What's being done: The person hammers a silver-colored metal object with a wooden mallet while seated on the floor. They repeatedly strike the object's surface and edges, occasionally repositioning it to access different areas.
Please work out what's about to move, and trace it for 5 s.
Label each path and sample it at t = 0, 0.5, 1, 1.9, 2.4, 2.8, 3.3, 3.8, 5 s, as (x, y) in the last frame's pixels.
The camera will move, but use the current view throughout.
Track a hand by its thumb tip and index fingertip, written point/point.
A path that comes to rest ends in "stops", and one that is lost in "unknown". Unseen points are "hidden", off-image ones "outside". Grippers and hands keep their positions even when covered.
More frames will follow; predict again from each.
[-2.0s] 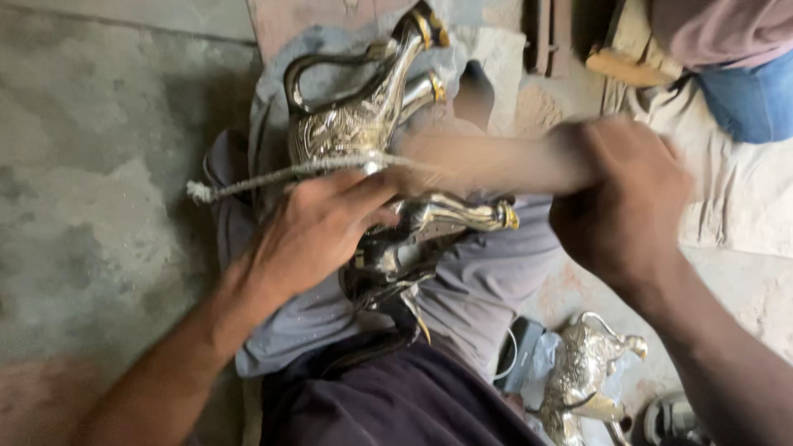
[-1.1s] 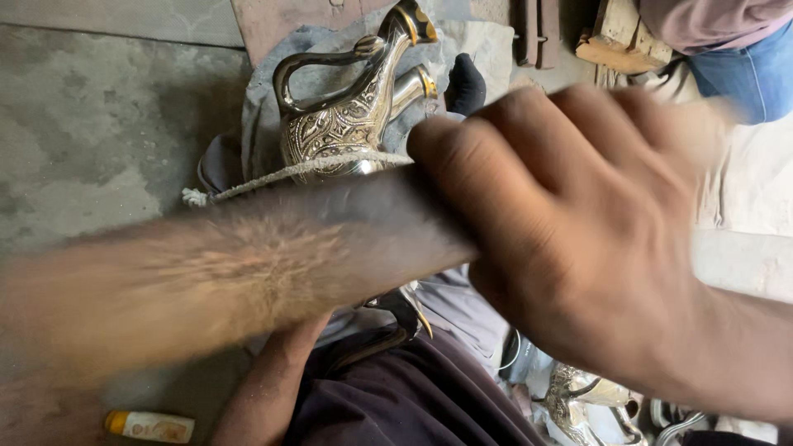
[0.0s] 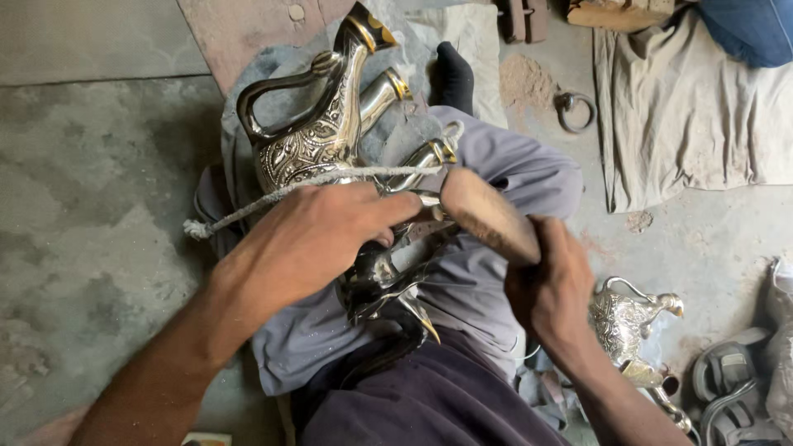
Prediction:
wooden mallet stick: (506, 228) (580, 189) (539, 183) (548, 187) (582, 203) (512, 174) (450, 214) (331, 262) (535, 204)
small metal chisel: (416, 201) (388, 194) (324, 228) (407, 215) (383, 236) (346, 227) hidden hidden hidden
left hand: (377, 211)/(408, 209) (364, 213)/(393, 168) (356, 228)/(339, 214) (368, 212)/(407, 185) (363, 237)/(380, 213) (367, 236)/(346, 211) (336, 244)/(323, 232) (344, 242)/(331, 231) (332, 234)/(320, 227)
right hand: (529, 252)/(532, 222) (547, 209)/(554, 180) (560, 197)/(565, 161) (550, 201)/(558, 172) (544, 197)/(549, 188) (501, 155)/(502, 147) (458, 184)/(456, 174) (368, 212)/(357, 184) (534, 204)/(548, 177)

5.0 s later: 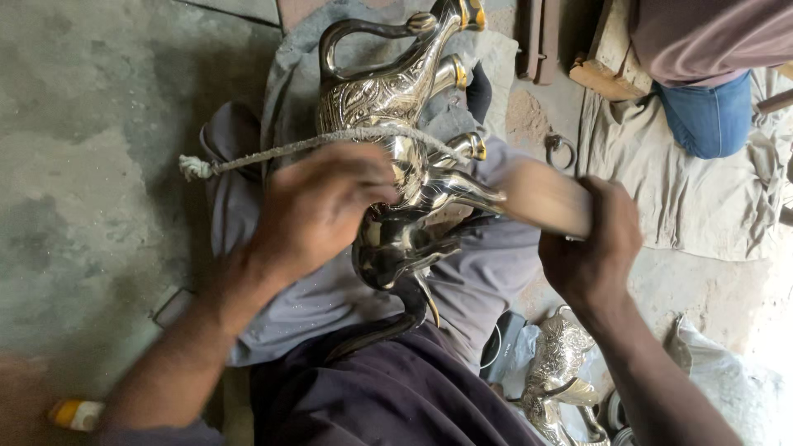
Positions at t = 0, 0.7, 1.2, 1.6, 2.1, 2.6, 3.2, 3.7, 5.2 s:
wooden mallet stick: (560, 204) (466, 209) (530, 175) (540, 157) (545, 145) (486, 171) (536, 156) (571, 213) (553, 164)
small metal chisel: hidden hidden hidden hidden (325, 210) (302, 193) (276, 172) (309, 34) (385, 133)
large engraved silver elephant statue: (396, 167) (396, 167) (396, 167) (396, 167) (396, 167) (396, 167) (396, 167) (383, 151) (392, 161)
knotted white rope: (328, 138) (328, 138) (328, 138) (328, 138) (328, 138) (328, 138) (328, 138) (344, 79) (278, 94)
left hand: (396, 182)/(398, 169) (386, 210)/(375, 200) (386, 207)/(379, 193) (385, 211)/(374, 194) (361, 196)/(333, 190) (364, 211)/(368, 199) (313, 171)/(287, 161) (325, 56)/(305, 38) (391, 151)/(411, 107)
right hand: (558, 205)/(579, 181) (437, 174)/(431, 152) (489, 181)/(456, 143) (540, 137)/(532, 117) (542, 133)/(536, 109) (471, 149)/(484, 119) (546, 144)/(546, 129) (547, 257)/(575, 247) (589, 194)/(589, 133)

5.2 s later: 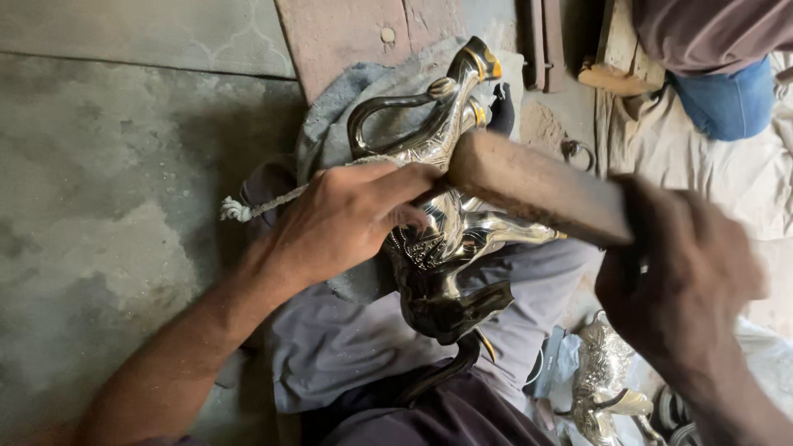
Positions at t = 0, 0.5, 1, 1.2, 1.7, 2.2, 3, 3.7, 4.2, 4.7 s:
wooden mallet stick: (595, 208) (549, 150) (563, 133) (597, 108) (458, 96) (373, 126) (596, 207) (486, 131) (560, 120) (555, 168)
small metal chisel: (424, 197) (394, 194) (376, 186) (383, 174) (353, 194) (349, 204) (421, 187) (352, 199) (386, 195) (379, 215)
left hand: (429, 211)/(448, 173) (414, 211)/(386, 194) (402, 202)/(377, 191) (408, 202)/(387, 175) (381, 200)/(366, 198) (380, 204)/(358, 200) (425, 209)/(453, 176) (383, 210)/(364, 205) (404, 213)/(387, 206) (396, 227)/(385, 215)
right hand: (635, 233)/(632, 180) (608, 186)/(578, 97) (641, 159)/(597, 74) (659, 144)/(662, 40) (467, 103)/(400, 53) (348, 142)/(323, 70) (623, 228)/(613, 173) (550, 169)/(550, 88) (600, 119)/(568, 69) (597, 178)/(575, 108)

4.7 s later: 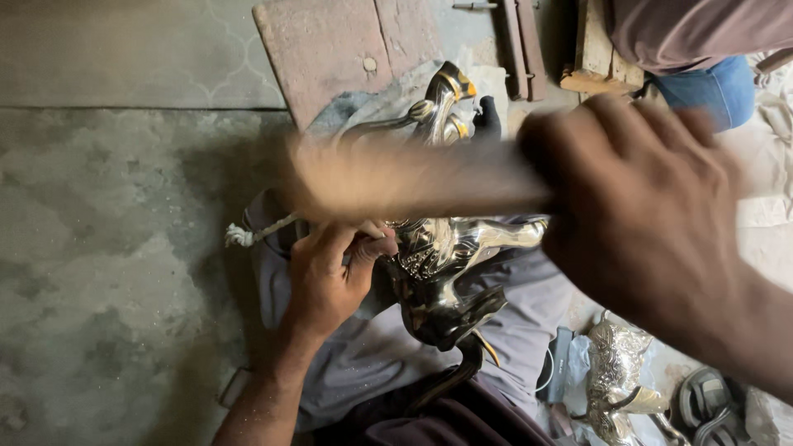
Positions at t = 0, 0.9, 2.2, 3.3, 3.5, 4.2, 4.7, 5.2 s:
wooden mallet stick: (527, 173) (486, 149) (638, 258) (547, 311) (546, 300) (631, 282) (542, 234) (536, 188)
small metal chisel: (372, 230) hidden (386, 193) hidden hidden (461, 254) (443, 217) (396, 198)
left hand: (389, 240)/(377, 230) (371, 239)/(359, 234) (399, 199)/(403, 174) (397, 251)/(431, 265) (412, 231)/(439, 236) (412, 224)/(457, 238) (418, 219)/(446, 208) (408, 218)/(399, 188)
right hand: (566, 180)/(537, 118) (414, 146)/(429, 115) (595, 282)/(635, 258) (533, 270)/(567, 263) (538, 272)/(565, 260) (554, 259)/(589, 247) (565, 245)/(570, 225) (574, 223)/(572, 187)

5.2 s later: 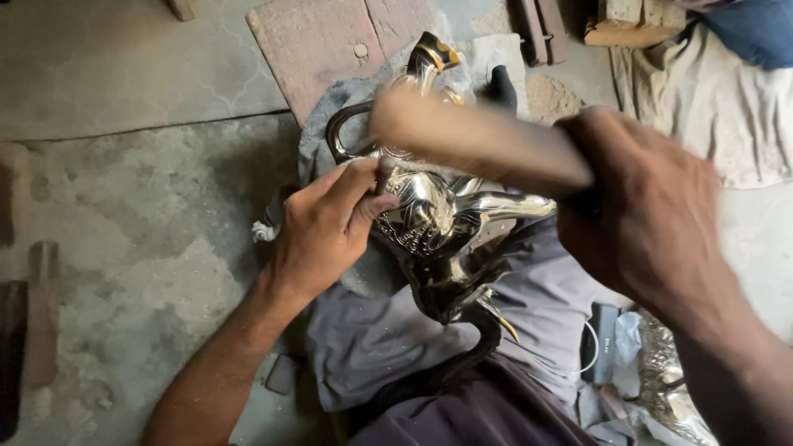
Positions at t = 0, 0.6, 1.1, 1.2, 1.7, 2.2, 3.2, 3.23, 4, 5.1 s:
wooden mallet stick: (527, 151) (557, 175) (514, 192) (513, 175) (552, 205) (444, 215) (524, 189) (537, 193) (619, 248) (595, 195)
small metal chisel: (383, 177) (368, 232) (379, 231) (381, 231) hidden hidden hidden hidden (459, 279) (387, 249)
left hand: (399, 196)/(384, 166) (395, 237)/(367, 212) (403, 233)/(380, 221) (406, 239)/(387, 227) (402, 234)/(401, 225) (400, 242)/(392, 239) (407, 245)/(383, 240) (408, 246)/(384, 238) (433, 241)/(463, 252) (418, 249)/(403, 228)
right hand: (572, 183)/(564, 145) (600, 193)/(595, 147) (562, 188)/(540, 164) (573, 185)/(556, 156) (579, 188)/(554, 171) (499, 212)/(445, 192) (586, 183)/(545, 158) (588, 186)/(549, 162) (605, 206)/(621, 212) (635, 206)/(618, 186)

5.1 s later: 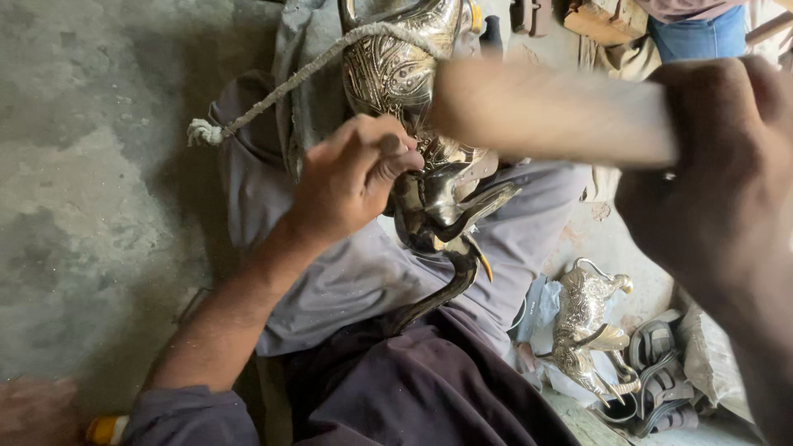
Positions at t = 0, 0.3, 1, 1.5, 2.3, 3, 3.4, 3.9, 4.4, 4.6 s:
wooden mallet stick: (626, 121) (588, 139) (660, 205) (610, 148) (568, 142) (599, 145) (607, 178) (587, 103) (525, 116) (500, 123)
small metal chisel: (396, 147) (466, 162) (475, 194) hidden hidden hidden (435, 205) (369, 151) hidden hidden
left hand: (429, 157)/(427, 121) (451, 154)/(476, 146) (432, 144)/(486, 163) (436, 158)/(450, 149) (401, 158)/(395, 145) (421, 165)/(424, 149) (439, 189)/(453, 186) (401, 152)/(375, 128) (407, 159)/(393, 142) (402, 160)/(384, 140)
right hand: (659, 138)/(658, 109) (609, 139)/(604, 126) (631, 160)/(656, 144) (631, 139)/(638, 102) (612, 177)/(602, 139) (638, 146)/(645, 128) (582, 149)/(623, 126) (628, 126)/(623, 97) (576, 102)/(561, 65) (539, 109)/(519, 57)

